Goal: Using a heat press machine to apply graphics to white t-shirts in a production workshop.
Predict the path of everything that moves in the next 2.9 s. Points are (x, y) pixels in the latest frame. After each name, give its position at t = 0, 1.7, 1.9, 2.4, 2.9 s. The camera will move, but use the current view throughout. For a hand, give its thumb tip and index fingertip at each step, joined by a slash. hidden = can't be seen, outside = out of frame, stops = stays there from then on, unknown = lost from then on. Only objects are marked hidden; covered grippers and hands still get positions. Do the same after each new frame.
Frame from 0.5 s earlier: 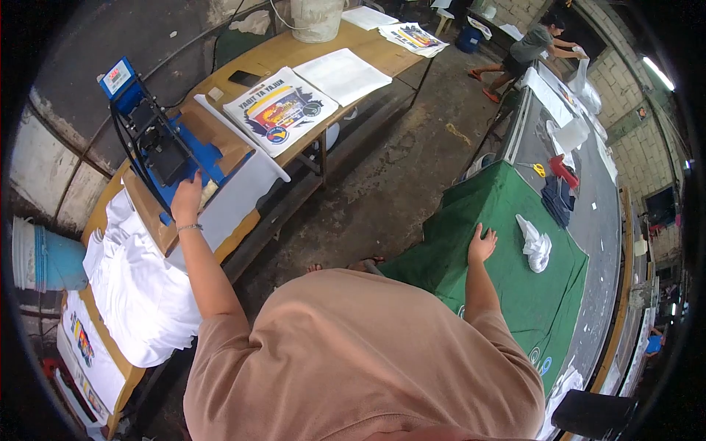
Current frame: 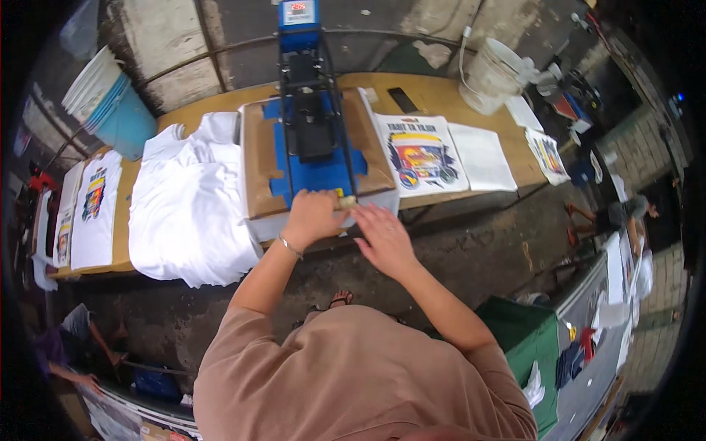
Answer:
blue heat press upper platen with black lever: (313, 141) (301, 92) stops
white transfer paper sheet: hidden (319, 173) (358, 150) (475, 157) (475, 160)
left hand: (343, 204)/(328, 204) (308, 222)/(299, 210) (353, 216)/(344, 204) (442, 235)/(438, 220) (414, 248)/(405, 238)
right hand: (366, 242)/(360, 215) (364, 168)/(377, 163) (412, 152)/(417, 146) (502, 180)/(504, 178) (506, 183)/(519, 190)

